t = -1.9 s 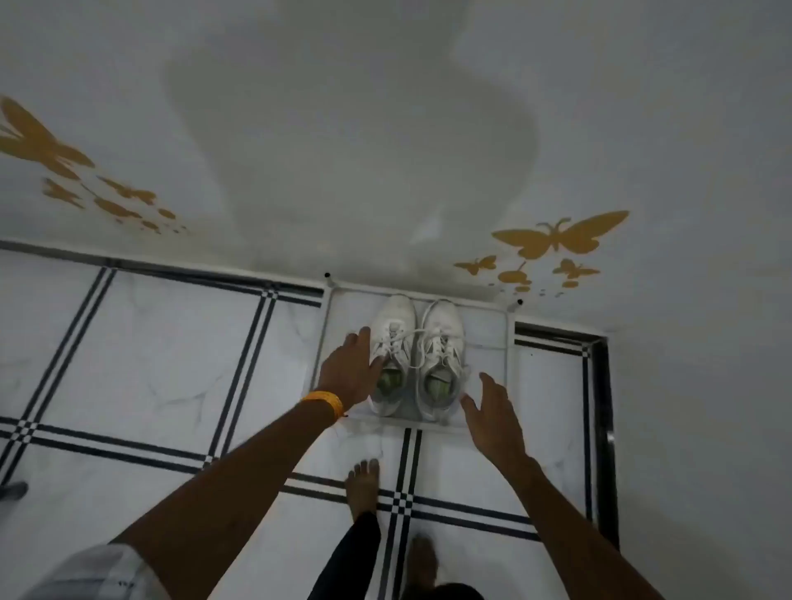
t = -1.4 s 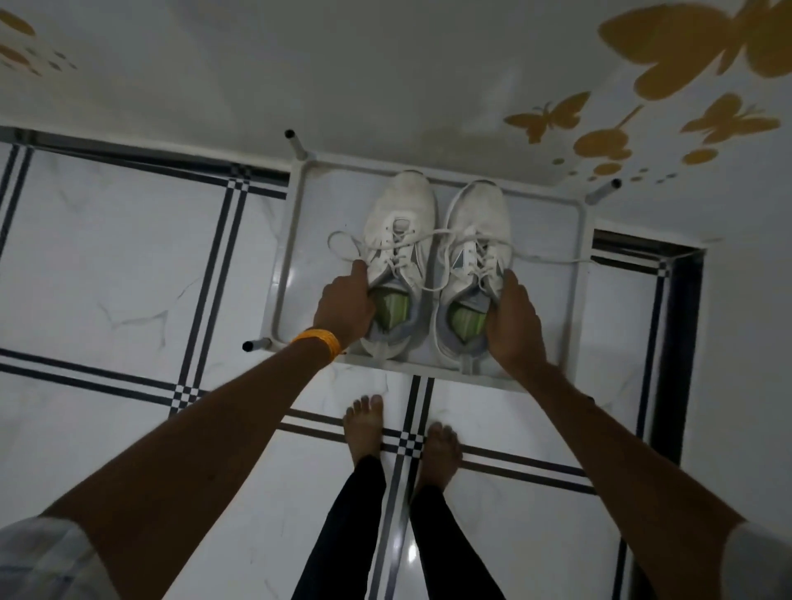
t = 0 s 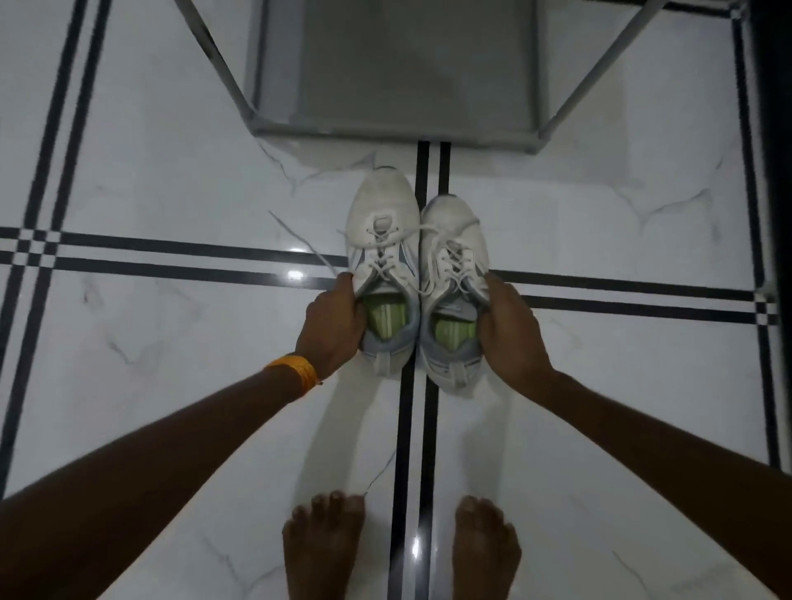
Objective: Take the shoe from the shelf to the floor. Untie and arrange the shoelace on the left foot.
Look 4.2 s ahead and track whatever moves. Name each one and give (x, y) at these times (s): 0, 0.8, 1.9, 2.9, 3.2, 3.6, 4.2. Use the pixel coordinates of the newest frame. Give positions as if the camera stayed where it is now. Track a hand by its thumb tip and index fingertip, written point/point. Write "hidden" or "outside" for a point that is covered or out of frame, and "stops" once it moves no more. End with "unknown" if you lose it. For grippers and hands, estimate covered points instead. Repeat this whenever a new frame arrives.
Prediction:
white and grey sneaker: (384, 270) (377, 294) (377, 303) (377, 337) (376, 342) (374, 345) (378, 337)
white and grey sneaker: (453, 292) (449, 300) (447, 328) stops
left hand: (361, 293)/(358, 289) (370, 291)/(350, 298) (377, 285)/(357, 292) (428, 242)/(391, 249) (424, 207)/(383, 245) (405, 197)/(387, 220) (421, 230)/(395, 213)
right hand: (481, 311)/(481, 276) (473, 303)/(483, 284) (401, 289)/(434, 296) (421, 193)/(433, 207) (389, 258)/(388, 252) (410, 220)/(416, 240) (451, 139)/(443, 149)

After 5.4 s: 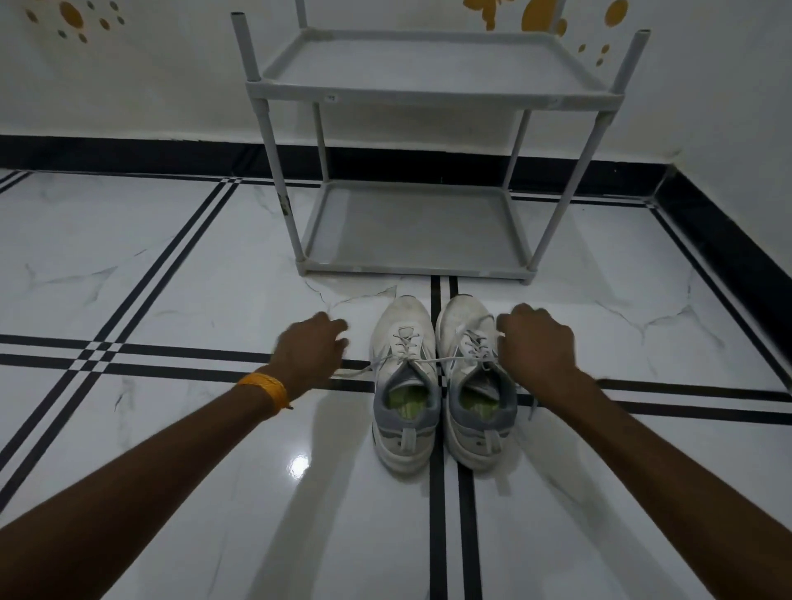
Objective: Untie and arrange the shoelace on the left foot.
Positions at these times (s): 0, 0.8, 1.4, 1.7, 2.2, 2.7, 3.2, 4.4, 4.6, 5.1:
left hand: (347, 337)/(345, 322) (376, 381)/(390, 362) (388, 328)/(401, 340) (401, 337)/(410, 334) (407, 342)/(406, 346) (411, 352)/(410, 342) (402, 345)/(408, 358) (350, 365)/(351, 366) (358, 364)/(358, 365) (391, 382)/(396, 368)
right hand: (506, 339)/(504, 336) (458, 384)/(448, 374) (429, 327)/(415, 329) (413, 348)/(408, 339) (414, 354)/(423, 338) (419, 360)/(412, 349) (417, 352)/(419, 332) (494, 409)/(483, 398) (471, 387)/(475, 383) (430, 391)/(425, 380)

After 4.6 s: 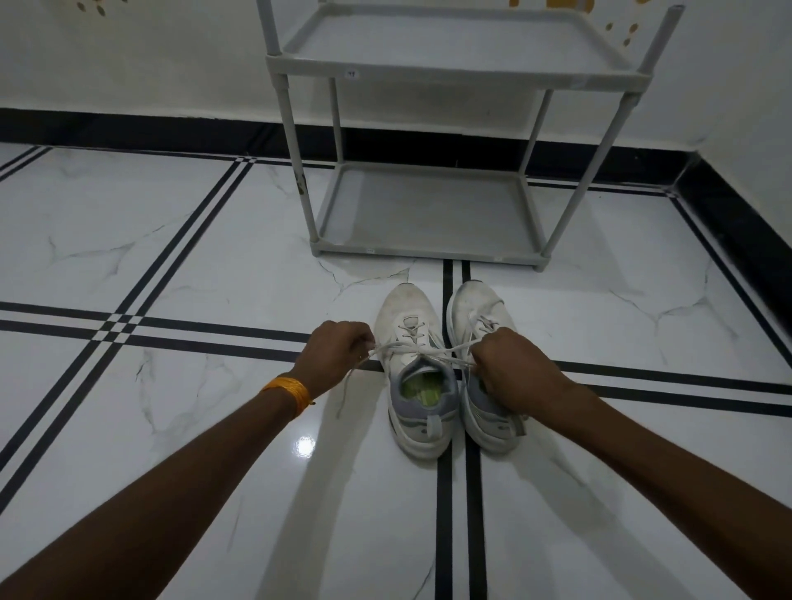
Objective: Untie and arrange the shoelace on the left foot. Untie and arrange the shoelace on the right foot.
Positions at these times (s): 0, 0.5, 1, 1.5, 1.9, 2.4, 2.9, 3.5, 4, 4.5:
white and grey sneaker: (415, 370) (420, 367) (414, 369) (374, 363) (395, 374) stops
white and grey sneaker: (485, 362) (485, 362) (485, 362) (485, 362) (497, 362) (502, 366) (499, 367) (484, 373) (501, 372) (502, 374)
left hand: (371, 342)/(370, 344) (402, 360)/(407, 347) (376, 370)/(388, 354) (348, 334)/(346, 325) (491, 349)/(490, 344) (491, 353)/(468, 356) (483, 348)/(451, 358) (479, 284)/(451, 300) (507, 321)/(477, 326) (497, 309)/(477, 299)
right hand: (482, 367)/(486, 364) (441, 370)/(436, 359) (445, 379)/(440, 361) (437, 339)/(435, 319) (523, 344)/(522, 352) (506, 363)/(537, 370) (503, 361)/(536, 379) (537, 334)/(564, 365) (507, 289)/(525, 320) (541, 224)/(529, 232)

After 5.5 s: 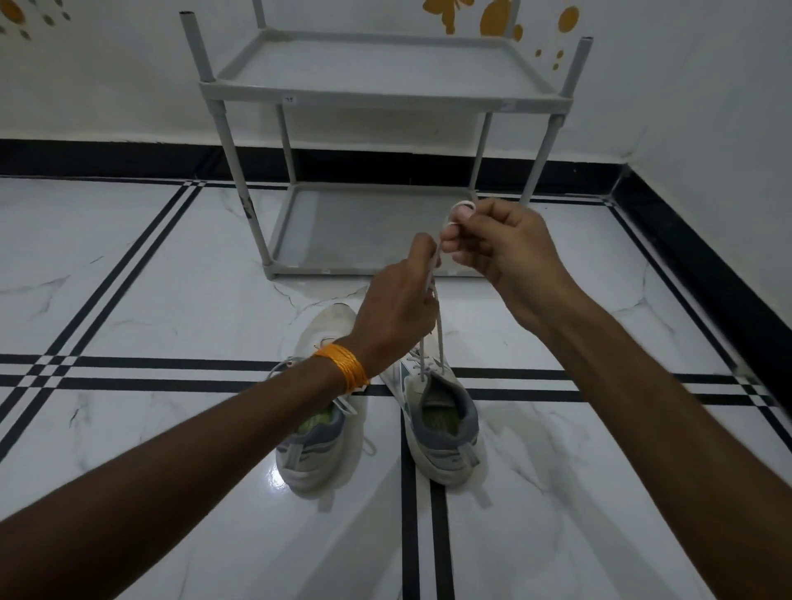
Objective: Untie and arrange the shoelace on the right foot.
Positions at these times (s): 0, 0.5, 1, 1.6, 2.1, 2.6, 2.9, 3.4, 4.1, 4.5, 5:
white and grey sneaker: (432, 396) (433, 397) (431, 396) (429, 396) (430, 396) (414, 394) stops
left hand: (433, 289)/(435, 259) (442, 310)/(438, 321) (437, 286)/(434, 314) (387, 350)/(386, 345) (391, 372)/(404, 361) (375, 379)/(389, 358) (382, 363)/(369, 378) (409, 335)/(406, 340) (422, 356)/(410, 349) (423, 353)/(414, 353) (419, 356)/(417, 348)
right hand: (462, 214)/(449, 221) (460, 305)/(460, 297) (455, 306)/(456, 315) (482, 362)/(484, 341) (459, 367)/(461, 370) (459, 388)/(459, 392) (469, 389)/(463, 401) (437, 343)/(426, 338) (426, 355)/(416, 348) (420, 358)/(435, 348) (418, 359)/(420, 354)

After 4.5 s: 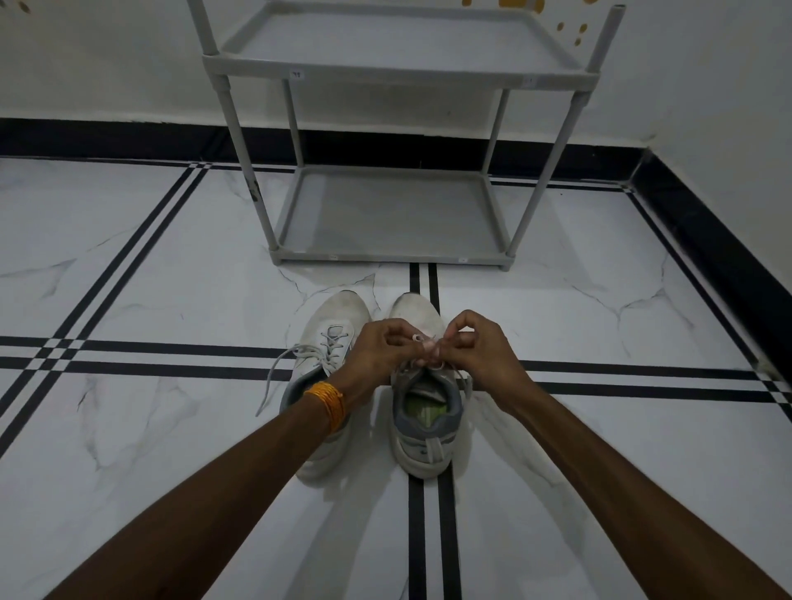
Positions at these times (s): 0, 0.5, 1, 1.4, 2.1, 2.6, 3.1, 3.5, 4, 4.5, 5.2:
left hand: (433, 344)/(424, 344) (429, 347)/(427, 339) (424, 341)/(426, 349) (424, 344)/(426, 348) (368, 362)/(365, 357) (365, 359)/(362, 352) (391, 353)/(396, 325) (393, 357)/(404, 347) (403, 359)/(395, 361) (417, 367)/(424, 357) (413, 375)/(418, 356)
right hand: (430, 348)/(446, 339) (428, 349)/(429, 345) (442, 343)/(443, 334) (430, 346)/(437, 348) (488, 393)/(492, 401) (494, 394)/(500, 404) (413, 381)/(432, 359) (415, 359)/(418, 357) (499, 307)/(509, 341) (437, 402)/(446, 388) (467, 427)/(459, 402)

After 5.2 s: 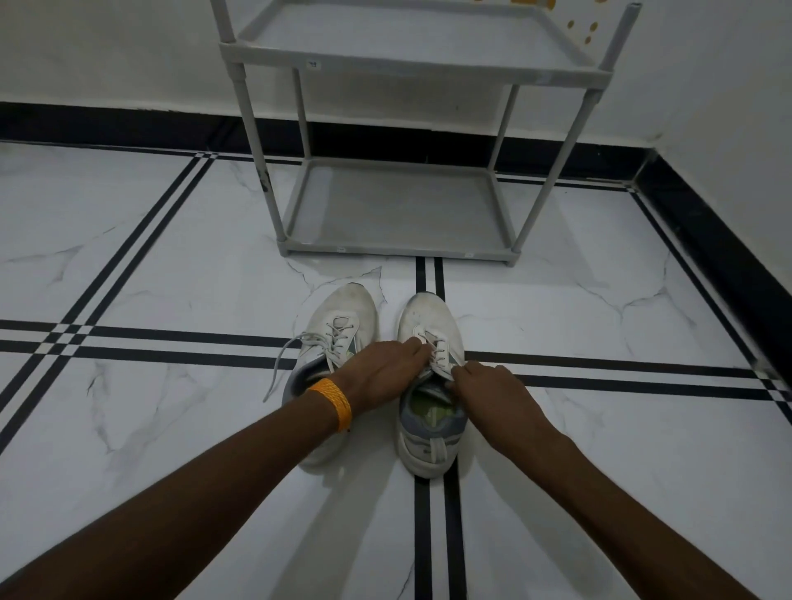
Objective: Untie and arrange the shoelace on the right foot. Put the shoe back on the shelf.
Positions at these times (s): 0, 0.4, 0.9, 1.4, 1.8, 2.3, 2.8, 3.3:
white and grey sneaker: (329, 358) (329, 358) (329, 358) (341, 364) (384, 312) outside outside outside
white and grey sneaker: (431, 384) (435, 383) (437, 384) (430, 377) (465, 335) outside outside outside
left hand: (421, 366)/(426, 348) (400, 365)/(405, 353) (404, 363)/(407, 353) (322, 377)/(324, 359) (361, 348)/(360, 317) outside outside outside
right hand: (473, 418)/(466, 393) (492, 406)/(488, 392) (474, 383)/(478, 380) (448, 383)/(450, 377) (502, 354)/(490, 343) outside outside outside

